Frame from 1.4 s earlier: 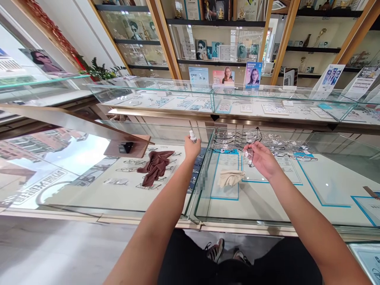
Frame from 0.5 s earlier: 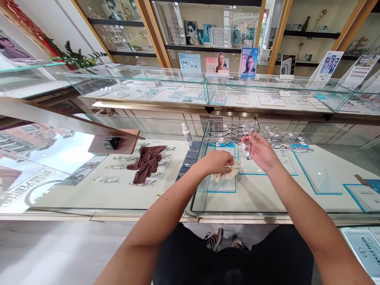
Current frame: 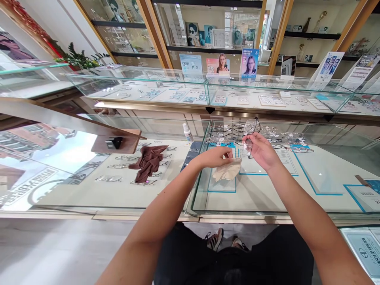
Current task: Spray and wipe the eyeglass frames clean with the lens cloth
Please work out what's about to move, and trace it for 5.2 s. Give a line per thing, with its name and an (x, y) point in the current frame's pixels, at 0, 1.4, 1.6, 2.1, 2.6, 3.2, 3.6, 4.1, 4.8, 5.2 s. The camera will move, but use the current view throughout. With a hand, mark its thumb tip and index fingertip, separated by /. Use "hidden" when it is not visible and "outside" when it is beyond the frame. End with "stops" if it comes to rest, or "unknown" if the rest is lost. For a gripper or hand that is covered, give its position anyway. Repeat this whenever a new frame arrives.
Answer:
thin dark-framed eyeglasses: (251, 142) (240, 169) (240, 169) (241, 169) (241, 169) (241, 169) (241, 169) (238, 167) (253, 156) (254, 153)
beige lens cloth: (227, 170) (213, 140) (215, 139) (237, 136) (238, 140) (245, 139) (241, 143) (216, 135) (205, 142) (229, 171)
left hand: (233, 160)/(229, 161) (199, 116)/(213, 120) (201, 116)/(214, 119) (218, 123)/(211, 130) (223, 126)/(221, 125) (227, 127)/(226, 130) (226, 138)/(224, 140) (202, 121)/(209, 124) (202, 130)/(200, 134) (239, 192)/(241, 182)
right hand: (248, 135)/(252, 139) (234, 186)/(241, 182) (234, 177)/(239, 174) (256, 130)/(262, 142) (257, 130)/(259, 141) (263, 126)/(260, 130) (255, 130)/(256, 134) (237, 178)/(242, 180) (251, 146)/(251, 150) (254, 139)/(253, 144)

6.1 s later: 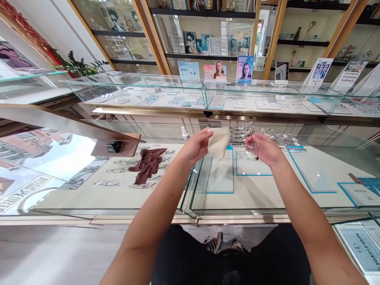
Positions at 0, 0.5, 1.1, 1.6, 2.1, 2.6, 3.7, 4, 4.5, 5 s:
thin dark-framed eyeglasses: (252, 144) (233, 154) (232, 153) (231, 153) (229, 153) (230, 154) (227, 153) (240, 148) stops
beige lens cloth: (218, 142) (227, 147) (224, 153) (224, 151) (222, 153) (223, 153) (223, 154) (230, 148) (236, 164) (237, 164)
left hand: (215, 131)/(214, 134) (225, 142)/(223, 148) (230, 145)/(226, 145) (234, 151)/(230, 153) (223, 139)/(228, 153) (234, 151)/(227, 150) (225, 138)/(225, 150) (223, 137)/(231, 145) (235, 151)/(238, 162) (236, 152)/(238, 160)
right hand: (251, 136)/(250, 140) (228, 152)/(231, 157) (230, 153)/(229, 160) (232, 154)/(229, 157) (229, 155)/(227, 160) (231, 154)/(229, 159) (229, 156)/(228, 162) (242, 142)/(241, 147) (237, 144)/(236, 149) (239, 142)/(236, 146)

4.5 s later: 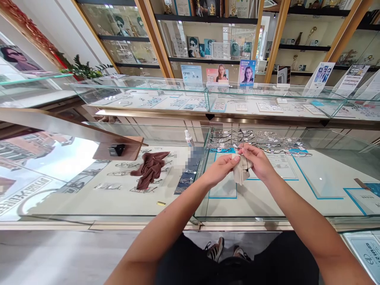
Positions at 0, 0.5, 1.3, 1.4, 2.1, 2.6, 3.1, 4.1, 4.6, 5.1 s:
thin dark-framed eyeglasses: (243, 152) (244, 152) (244, 154) (244, 153) (243, 156) (241, 155) (241, 156) (251, 144) (259, 140) (247, 149)
beige lens cloth: (240, 169) (242, 168) (239, 170) (238, 170) (240, 167) (233, 164) (237, 162) (232, 157) (217, 163) (227, 161)
left hand: (240, 155)/(242, 167) (240, 156)/(242, 165) (244, 159)/(243, 161) (243, 158)/(241, 161) (240, 154)/(242, 163) (240, 155)/(240, 154) (240, 155)/(242, 161) (226, 145)/(225, 158) (223, 146)/(218, 154) (231, 147)/(225, 148)
right hand: (242, 149)/(240, 153) (244, 146)/(240, 151) (241, 148)/(237, 152) (240, 149)/(236, 154) (242, 149)/(242, 153) (240, 151)/(238, 154) (242, 149)/(242, 151) (253, 142)/(252, 146) (262, 137)/(262, 142) (242, 147)/(244, 152)

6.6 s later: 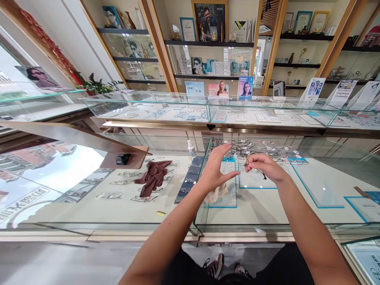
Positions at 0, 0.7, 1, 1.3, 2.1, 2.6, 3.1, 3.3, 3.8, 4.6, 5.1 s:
thin dark-framed eyeglasses: (248, 164) (244, 167) (242, 166) (243, 127) (237, 112) (242, 108) (242, 106) (241, 106) (239, 107) (238, 103) (241, 103)
left hand: (239, 171)/(233, 146) (243, 178)/(237, 163) (241, 173)/(234, 158) (234, 138)/(221, 119) (228, 120)/(212, 103) (228, 117)/(216, 99) (227, 113)/(212, 98) (228, 114)/(211, 100) (229, 115)/(209, 98) (223, 112)/(209, 92) (225, 111)/(216, 96)
right hand: (247, 164)/(251, 169) (247, 171)/(251, 175) (251, 162)/(249, 167) (269, 127)/(254, 119) (256, 124)/(257, 109) (261, 117)/(267, 103) (262, 113)/(267, 98) (261, 111)/(267, 96) (259, 112)/(262, 97) (261, 111)/(265, 93) (262, 111)/(267, 92)

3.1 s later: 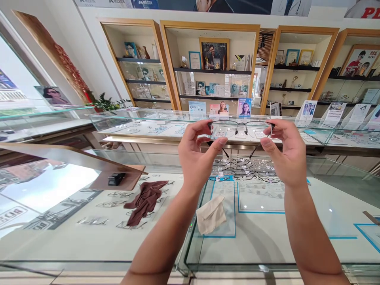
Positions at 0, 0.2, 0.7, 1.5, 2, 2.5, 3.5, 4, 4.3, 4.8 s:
thin dark-framed eyeglasses: (241, 130) (240, 130) (238, 130) (237, 127) (240, 127) (238, 127) (238, 126) (234, 128) stops
left hand: (227, 137)/(212, 122) (227, 137)/(212, 124) (228, 139)/(210, 123) (223, 135)/(210, 117) (225, 133)/(216, 119) (223, 133)/(213, 119) (224, 135)/(212, 115) (225, 134)/(207, 119) (228, 137)/(205, 118) (226, 134)/(208, 116)
right hand: (260, 137)/(265, 123) (260, 135)/(264, 121) (257, 136)/(260, 121) (259, 136)/(262, 119) (260, 136)/(265, 118) (259, 135)/(262, 120) (256, 136)/(262, 117) (254, 135)/(257, 121) (253, 136)/(255, 121) (254, 139)/(258, 116)

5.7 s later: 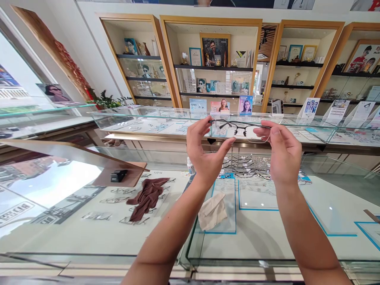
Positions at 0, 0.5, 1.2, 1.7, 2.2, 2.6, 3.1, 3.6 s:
thin dark-framed eyeglasses: (239, 130) (238, 132) (240, 132) (241, 131) (242, 132) (235, 131) (235, 132) (245, 147)
left hand: (233, 138)/(211, 116) (230, 137)/(209, 118) (231, 135)/(214, 117) (233, 136)/(214, 116) (235, 138)/(215, 117) (230, 137)/(212, 119) (223, 130)/(218, 124) (233, 136)/(237, 144)
right hand: (271, 127)/(259, 123) (270, 123)/(258, 128) (276, 128)/(262, 133) (276, 126)/(268, 127) (273, 127)/(270, 134) (263, 130)/(261, 137) (267, 129)/(257, 133) (242, 150)/(236, 137)

